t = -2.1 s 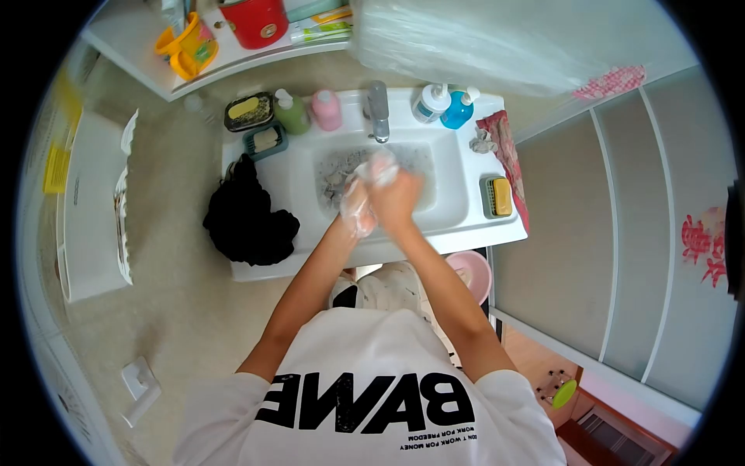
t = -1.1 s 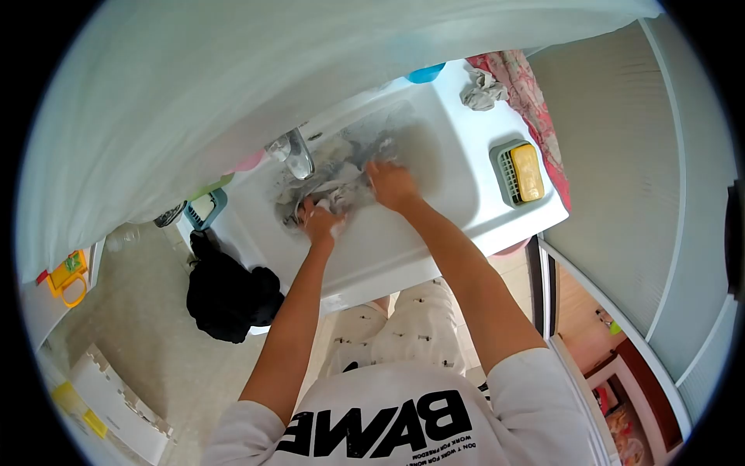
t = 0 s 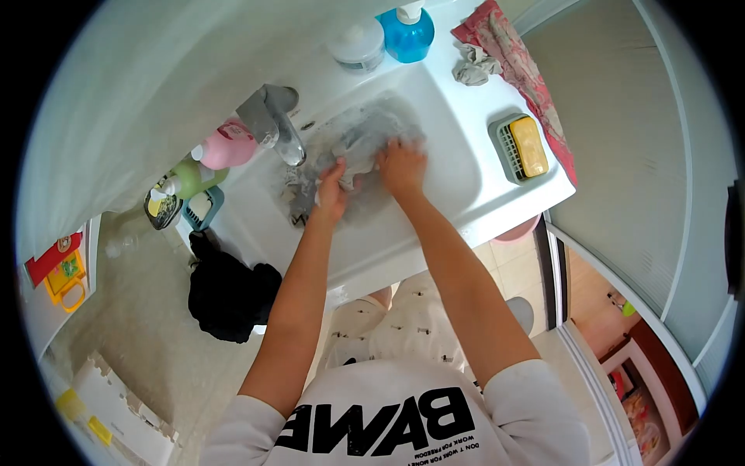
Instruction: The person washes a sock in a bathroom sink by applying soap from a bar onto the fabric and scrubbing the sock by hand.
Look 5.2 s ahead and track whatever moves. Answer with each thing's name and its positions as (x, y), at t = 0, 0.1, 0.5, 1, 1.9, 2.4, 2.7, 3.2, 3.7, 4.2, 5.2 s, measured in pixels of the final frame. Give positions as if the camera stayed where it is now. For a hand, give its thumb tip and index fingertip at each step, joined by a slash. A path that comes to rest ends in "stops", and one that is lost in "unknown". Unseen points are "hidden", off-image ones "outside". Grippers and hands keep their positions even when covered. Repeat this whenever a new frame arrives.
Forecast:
white sock with dark stripe: (361, 161) (354, 165) (360, 164) (357, 169) (360, 171) (351, 178) (352, 185) (352, 211) (311, 245) (285, 267) (362, 185)
left hand: (341, 159)/(344, 157) (343, 158)/(349, 157) (337, 144)/(354, 152) (341, 158)/(344, 157) (341, 155)/(351, 157) (342, 172)/(348, 168) (334, 172)/(347, 180) (302, 189)/(310, 193) (237, 236)/(236, 219) (228, 256)/(223, 241) (312, 192)/(316, 187)
right hand: (382, 153)/(394, 147) (379, 155)/(391, 148) (342, 175)/(351, 184) (371, 168)/(374, 152) (379, 146)/(385, 148) (352, 173)/(362, 170) (330, 196)/(340, 203) (393, 193)/(374, 181) (388, 250)/(379, 205) (362, 282)/(344, 243) (414, 160)/(412, 150)

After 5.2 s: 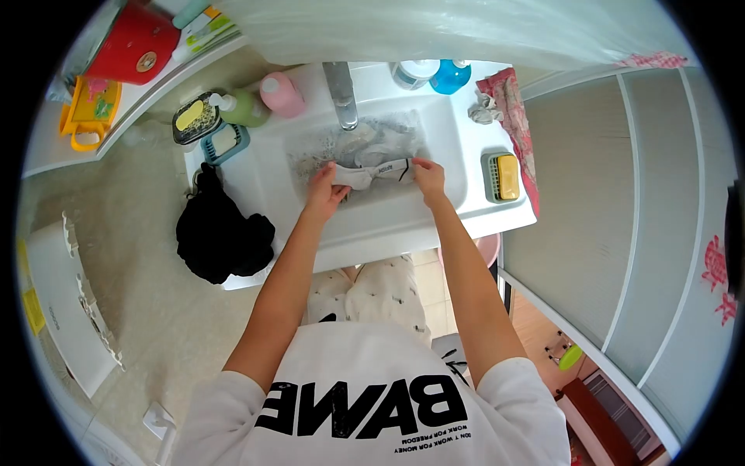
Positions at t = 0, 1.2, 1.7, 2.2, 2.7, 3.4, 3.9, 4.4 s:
white sock with dark stripe: (372, 174) (339, 181) (353, 156) (367, 144) (379, 155) (483, 114) (481, 113) (496, 130)
left hand: (333, 164)/(334, 163) (334, 167)/(349, 168) (333, 150)/(376, 152) (351, 144)/(372, 158) (363, 161)/(376, 180) (414, 157)/(417, 171) (495, 107)/(488, 104) (474, 126)/(479, 119)
right hand: (418, 166)/(418, 159) (335, 187)/(345, 176) (351, 160)/(354, 146) (385, 118)/(367, 144) (394, 133)/(380, 152) (488, 126)/(495, 106) (514, 106)/(507, 109) (562, 140)/(554, 134)

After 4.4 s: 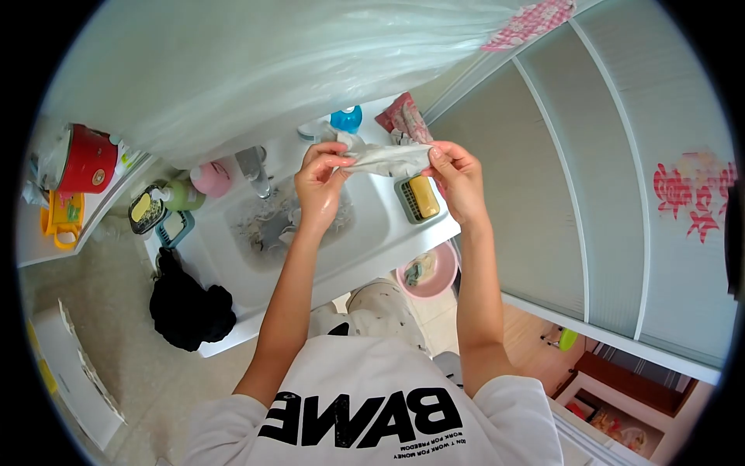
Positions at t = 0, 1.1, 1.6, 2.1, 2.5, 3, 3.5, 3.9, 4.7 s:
white sock with dark stripe: (388, 160) (389, 174) (399, 145) stops
white sock with dark stripe: hidden hidden hidden (295, 233) (278, 231) (270, 232) (270, 243) (261, 249) (245, 257)
left hand: (351, 168)/(350, 161) (347, 164)/(369, 167) (302, 207)/(309, 210) (285, 247)/(279, 243) (268, 222)/(280, 225) (257, 221)/(269, 230) (242, 227)/(255, 221) (246, 237)/(244, 228) (233, 254)/(241, 247)
right hand: (434, 149)/(426, 147) (434, 161)/(426, 155) (396, 154)/(415, 134) (332, 209)/(339, 186) (274, 235)/(277, 226) (270, 237)/(276, 244) (296, 247)/(300, 244) (268, 241)/(269, 231) (255, 256)/(254, 247)

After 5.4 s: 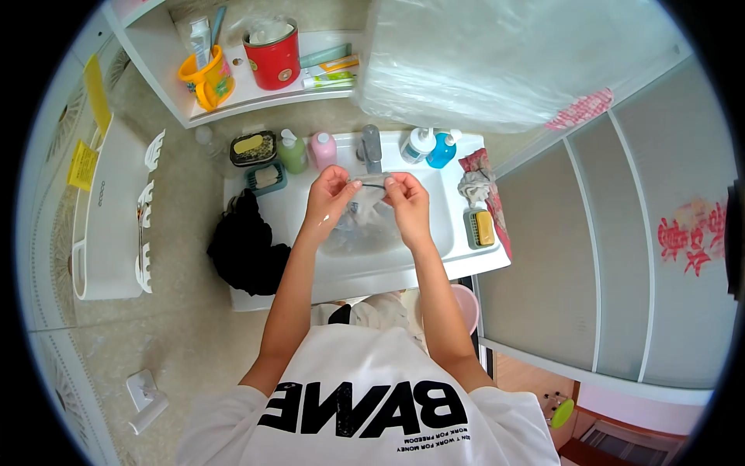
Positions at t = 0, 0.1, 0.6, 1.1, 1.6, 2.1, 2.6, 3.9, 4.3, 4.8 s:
white sock with dark stripe: (370, 198) (370, 207) (378, 208) (374, 210) (396, 201) (384, 209) (402, 211) (438, 203) (430, 207) (422, 205)
yellow soap bar: (484, 227) (484, 227) (484, 227) (484, 227) (484, 227) (484, 227) (484, 227) (483, 221) (472, 189) (379, 212)
left hand: (357, 180)/(351, 183) (356, 181)/(349, 185) (364, 195)/(370, 201) (367, 189)/(367, 191) (401, 234)/(405, 228) (346, 198)/(375, 203) (376, 188)/(413, 192) (418, 179)/(439, 188) (412, 188)/(432, 191) (387, 191)/(413, 185)
right hand: (386, 180)/(385, 181) (391, 175)/(388, 179) (393, 186)/(389, 191) (394, 190)/(389, 192) (401, 198)/(396, 199) (376, 228)/(370, 212) (443, 219)/(440, 219) (480, 225)/(490, 219) (466, 195)/(472, 174) (375, 214)/(373, 195)

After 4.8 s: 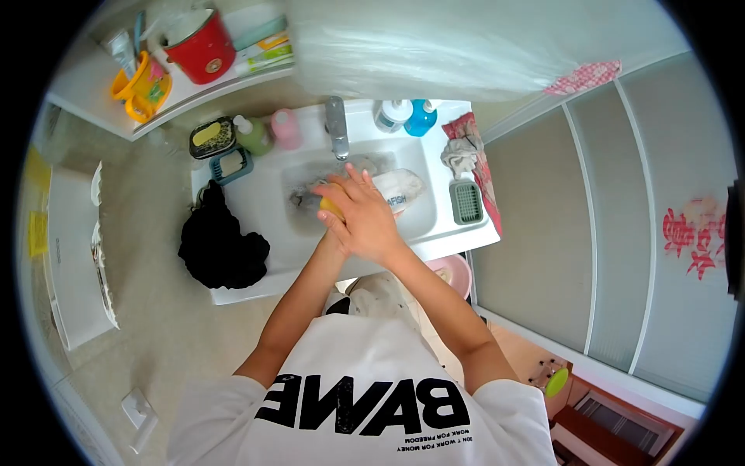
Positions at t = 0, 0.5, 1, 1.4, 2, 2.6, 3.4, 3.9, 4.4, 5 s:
white sock with dark stripe: (388, 192) (355, 188) (330, 198) (316, 181) (318, 173) (325, 200) (343, 197) (337, 187) (341, 184) (354, 197)
yellow soap bar: (333, 209) (298, 191) (350, 185) (331, 208) (325, 181) (361, 205) (378, 176) (360, 179) (366, 203) (370, 222)
left hand: (346, 179)/(377, 168) (311, 185)/(339, 174) (307, 183)/(327, 178) (294, 179)/(324, 181) (304, 177)/(338, 169) (295, 175)/(332, 167) (340, 194)/(339, 185) (321, 179)/(341, 178) (322, 183)/(356, 187) (342, 189)/(352, 186)
right hand: (327, 212)/(325, 188) (295, 193)/(297, 169) (337, 180)/(346, 169) (321, 162)/(322, 167) (315, 170)/(325, 152) (343, 187)/(342, 173) (367, 163)/(382, 148) (350, 165)/(363, 155) (344, 169)/(354, 162) (386, 198)/(377, 200)

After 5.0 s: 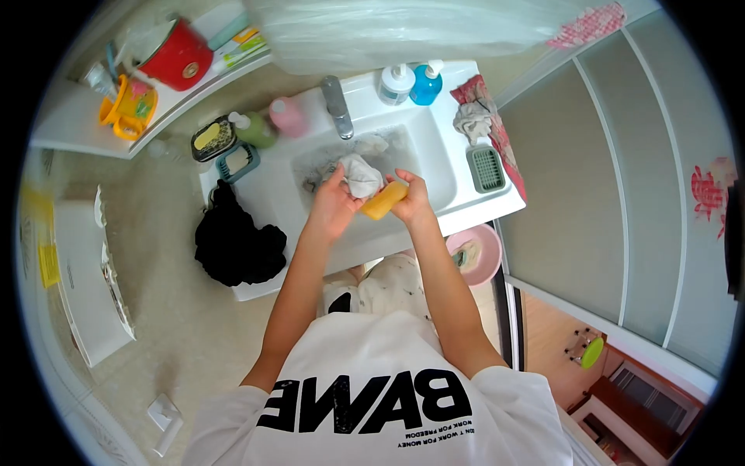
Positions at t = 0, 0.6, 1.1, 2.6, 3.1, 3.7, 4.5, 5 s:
white sock with dark stripe: (361, 176) (416, 157) (433, 168) (351, 172) (348, 171) (361, 180) (347, 172) (344, 183)
yellow soap bar: (384, 199) (455, 175) (463, 150) (482, 175) stops
left hand: (347, 169)/(358, 165) (400, 148)/(410, 149) (418, 153)/(433, 157) (332, 180)/(363, 177) (316, 184)/(347, 174) (349, 185)/(370, 177) (301, 169)/(313, 162) (333, 168)/(345, 168)
right hand: (399, 173)/(390, 176) (460, 154)/(466, 144) (456, 148)/(471, 135) (365, 156)/(367, 152) (367, 139)/(355, 138) (354, 154)/(365, 164) (372, 172)/(378, 173) (326, 179)/(338, 186)

